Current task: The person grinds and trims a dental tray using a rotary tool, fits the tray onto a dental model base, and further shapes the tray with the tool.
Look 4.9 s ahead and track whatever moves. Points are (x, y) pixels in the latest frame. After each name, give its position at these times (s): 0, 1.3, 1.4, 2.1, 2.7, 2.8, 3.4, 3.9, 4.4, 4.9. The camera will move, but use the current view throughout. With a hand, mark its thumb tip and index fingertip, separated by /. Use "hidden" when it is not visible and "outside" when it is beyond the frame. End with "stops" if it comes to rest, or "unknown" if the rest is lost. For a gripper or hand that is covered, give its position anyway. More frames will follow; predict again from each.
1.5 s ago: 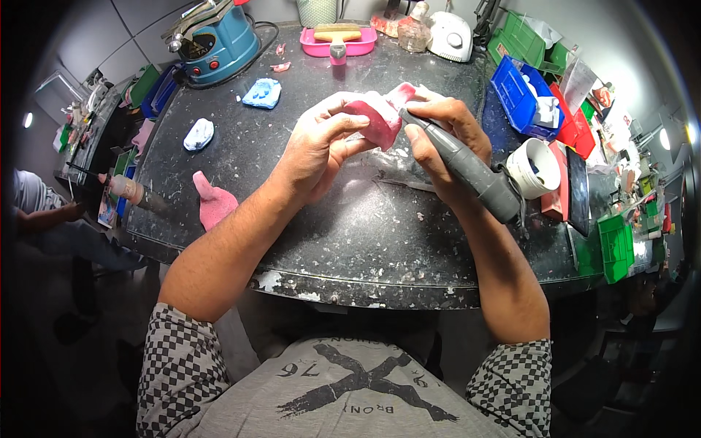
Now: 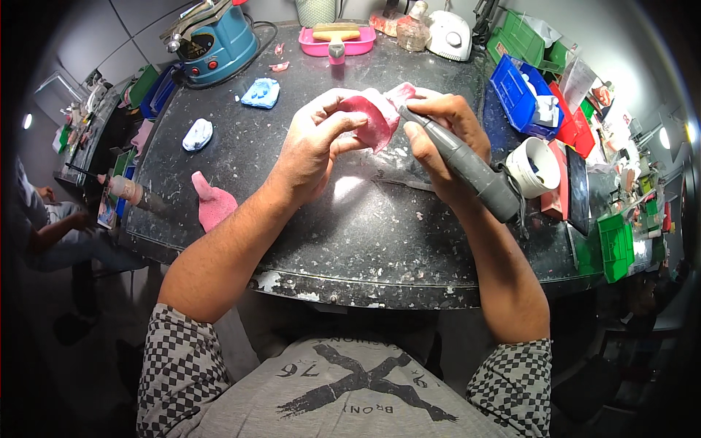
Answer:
pink dental tray with handle: (376, 117) (370, 104) (372, 104) (380, 85) (408, 149) (406, 134) (392, 115) (389, 117) (382, 114) (377, 113)
gray rotary tool: (469, 165) (512, 158) (508, 150) (486, 141) (491, 147) (489, 152) (474, 161) stops
left hand: (362, 115)/(371, 102) (355, 111)/(361, 97) (356, 112)/(360, 96) (338, 94)/(366, 90) (379, 130)/(397, 132) (373, 123)/(388, 120) (367, 117)/(376, 115) (367, 110)/(376, 112) (370, 113)/(372, 114) (371, 115)/(372, 115)
right hand: (412, 128)/(419, 104) (467, 108)/(455, 90) (485, 102)/(469, 83) (429, 104)/(440, 85) (437, 101)/(440, 81) (443, 98)/(451, 73) (416, 131)/(416, 106) (414, 128)/(416, 104) (412, 127)/(416, 103) (409, 131)/(412, 108)

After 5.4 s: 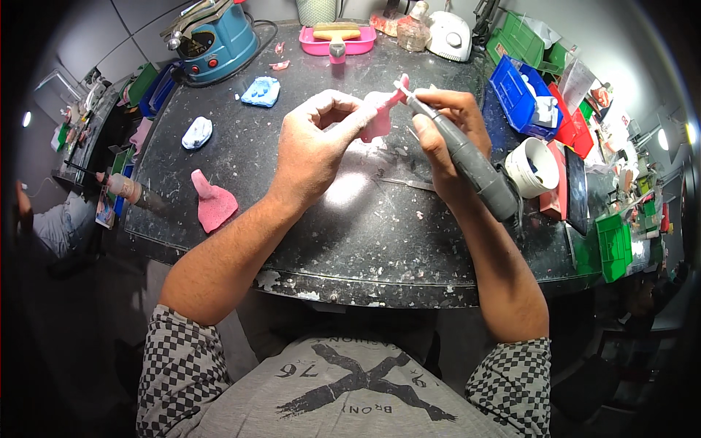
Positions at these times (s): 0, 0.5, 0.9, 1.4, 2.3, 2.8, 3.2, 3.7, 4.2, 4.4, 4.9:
pink dental tray with handle: (378, 113) (377, 114) (376, 116) (388, 119) (397, 124) (394, 107) (394, 97) (395, 94) stops
gray rotary tool: (470, 161) (474, 158) (474, 160) (486, 151) (473, 143) (471, 156) (455, 162) (455, 166) (449, 170) stops
left hand: (374, 110)/(371, 111) (372, 110)/(370, 113) (370, 108)/(368, 112) (356, 103)/(373, 105) (372, 116)/(375, 108) (364, 109)/(367, 104) (367, 114)/(367, 105) stops
right hand: (413, 126)/(418, 103) (425, 118)/(427, 96) (414, 128)/(416, 104) (440, 108)/(440, 89) (420, 108)/(429, 86) (423, 119)/(429, 91) (403, 130)/(408, 107) (401, 135)/(408, 106) (399, 139)/(405, 109) stops

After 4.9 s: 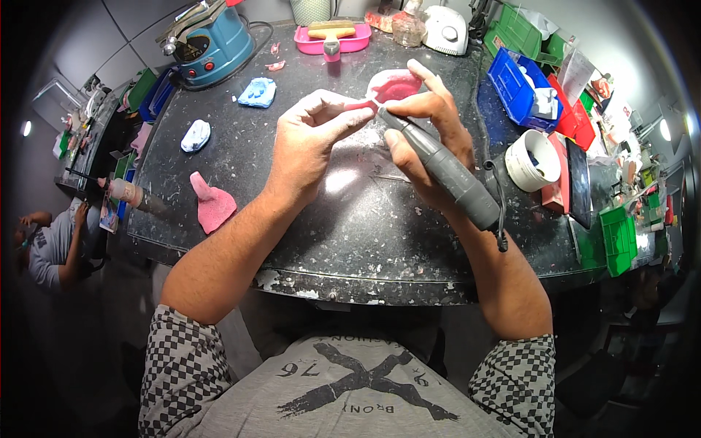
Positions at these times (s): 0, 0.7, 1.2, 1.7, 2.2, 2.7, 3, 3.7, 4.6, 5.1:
pink dental tray with handle: (391, 88) (390, 87) (387, 86) (380, 82) (377, 98) (373, 99) (366, 108) (392, 140) (407, 122) (391, 128)
gray rotary tool: (445, 168) (447, 165) (439, 169) (446, 172) (441, 174) (434, 178) (434, 172) (466, 136) (478, 119) (470, 130)
left hand: (360, 115)/(360, 105) (360, 112)/(360, 103) (361, 118)/(360, 107) (363, 116)/(361, 106) (359, 121)/(357, 109) (352, 120)/(354, 109) (361, 117)/(360, 104) (367, 112)/(367, 111) (384, 135)/(390, 111) (408, 153)/(405, 96)
right hand: (394, 137)/(396, 108) (396, 142)/(388, 115) (391, 140)/(388, 111) (389, 132)/(399, 102) (384, 140)/(391, 115) (376, 147)/(381, 125) (375, 136)/(387, 107) (402, 119)/(405, 100) (422, 98)/(421, 81) (405, 101)/(409, 88)

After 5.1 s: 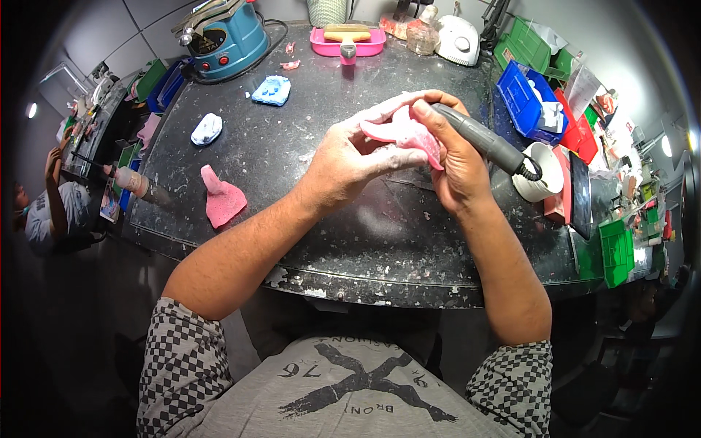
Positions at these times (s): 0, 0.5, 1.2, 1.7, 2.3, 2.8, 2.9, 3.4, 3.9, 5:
pink dental tray with handle: (407, 134) (368, 103) (366, 110) stops
gray rotary tool: (482, 140) (440, 181) (425, 191) (415, 192) (420, 190) (418, 187) (414, 192) (419, 190) (419, 197) (417, 188)
left hand: (424, 159)/(423, 104) (387, 122)/(376, 73) (380, 116)/(372, 82) (384, 122)/(376, 89) (377, 118)/(374, 89) (375, 116)/(370, 88) (372, 117)/(370, 89) (376, 115)/(369, 86) (371, 117)/(368, 87) (378, 118)/(369, 87)
right hand: (422, 108)/(426, 96) (390, 153)/(397, 123) (380, 164)/(378, 141) (372, 165)/(374, 140) (370, 170)/(372, 142) (367, 170)/(370, 141) (364, 175)/(367, 147) (370, 170)/(371, 142) (375, 169)/(374, 143) (368, 164)/(375, 136)

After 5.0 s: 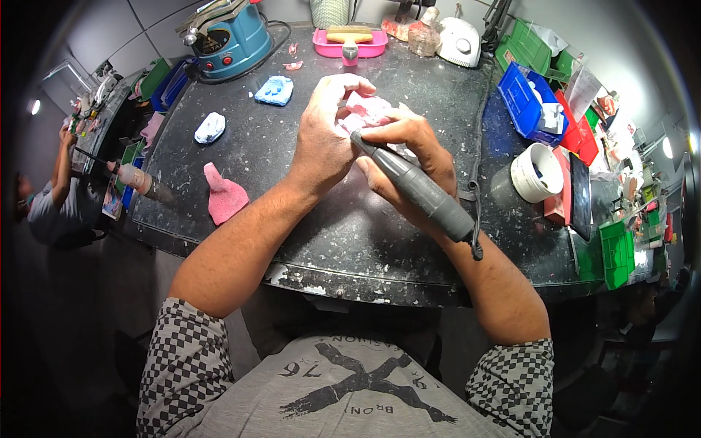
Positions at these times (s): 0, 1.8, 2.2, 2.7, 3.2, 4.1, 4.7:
pink dental tray with handle: (367, 112) (410, 106) (411, 108) (412, 95) (420, 87) (365, 127) (372, 136)
gray rotary tool: (416, 187) (458, 136) (458, 137) (465, 130) (492, 138) (468, 157) (466, 151)
blue and white squarish dental model: (273, 91) (273, 91) (277, 78) (253, 65) (370, 111) (341, 138) (366, 162)
left hand: (378, 119)/(369, 89) (276, 79)/(269, 84) (282, 93)/(273, 69) (274, 67)/(269, 63) (340, 69)/(376, 87) (349, 79)/(382, 122) (375, 115)/(395, 137)
right hand: (368, 163)/(375, 136) (435, 114)/(434, 100) (434, 115)/(434, 101) (437, 105)/(436, 97) (454, 99)/(455, 89) (413, 131)/(409, 120) (411, 119)/(412, 108)

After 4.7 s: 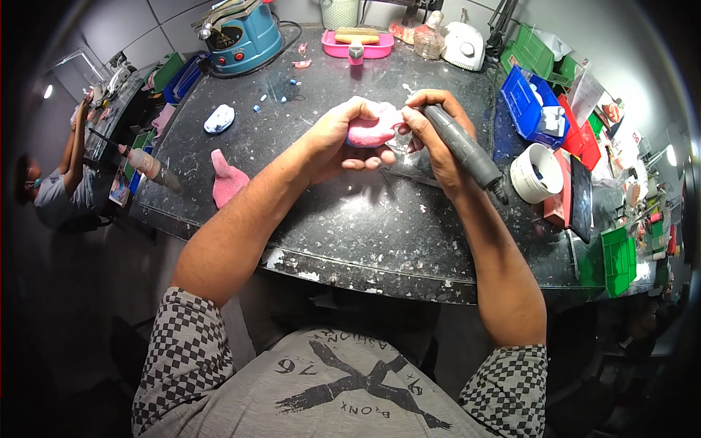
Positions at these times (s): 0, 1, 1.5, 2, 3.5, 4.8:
pink dental tray with handle: (372, 129) (377, 123) (383, 118) (390, 117) (399, 145) (396, 146)
gray rotary tool: (462, 146) (462, 151) (458, 147) (484, 140) (472, 164) (474, 174)
blue and white squarish dental model: (356, 142) (357, 135) (365, 129) (362, 107) (406, 117) (394, 119)
left hand: (375, 110)/(394, 131) (377, 95)/(391, 122) (376, 106)/(389, 126) (376, 113)/(385, 104) (401, 130)/(405, 128) (395, 125)/(399, 116)
right hand: (409, 114)/(411, 103) (410, 109)/(416, 97) (405, 113)/(418, 97) (439, 94)/(447, 85) (421, 139)/(436, 115) (420, 140)/(438, 112)

